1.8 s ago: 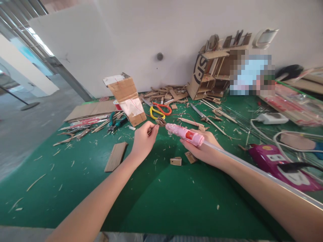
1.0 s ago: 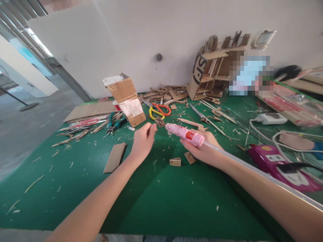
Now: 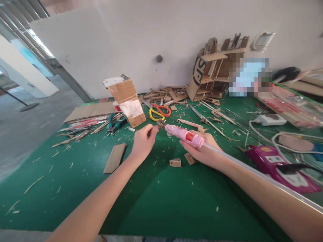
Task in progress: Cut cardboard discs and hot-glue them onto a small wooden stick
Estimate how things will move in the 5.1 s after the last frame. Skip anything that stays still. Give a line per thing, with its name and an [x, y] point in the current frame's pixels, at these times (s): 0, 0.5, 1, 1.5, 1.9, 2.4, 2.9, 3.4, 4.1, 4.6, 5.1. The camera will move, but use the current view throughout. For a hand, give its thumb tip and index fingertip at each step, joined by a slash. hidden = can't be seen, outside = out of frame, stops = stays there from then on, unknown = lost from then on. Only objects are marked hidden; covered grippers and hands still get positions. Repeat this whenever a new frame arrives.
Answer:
small wooden stick with cardboard discs: [160, 125] [160, 124] [156, 123] [155, 120] [158, 123] stops
left hand: [157, 127]/[157, 135] [156, 125]/[157, 134] [155, 127]/[155, 129] [155, 126]/[153, 129] [156, 128]/[155, 132] [157, 128]/[155, 134] [156, 127]/[154, 134] [157, 128]/[155, 134] [156, 127]/[153, 135] stops
right hand: [182, 141]/[191, 146] [182, 142]/[190, 147] [183, 140]/[187, 144] [184, 137]/[186, 141] [182, 139]/[182, 141] [181, 139]/[185, 143] stops

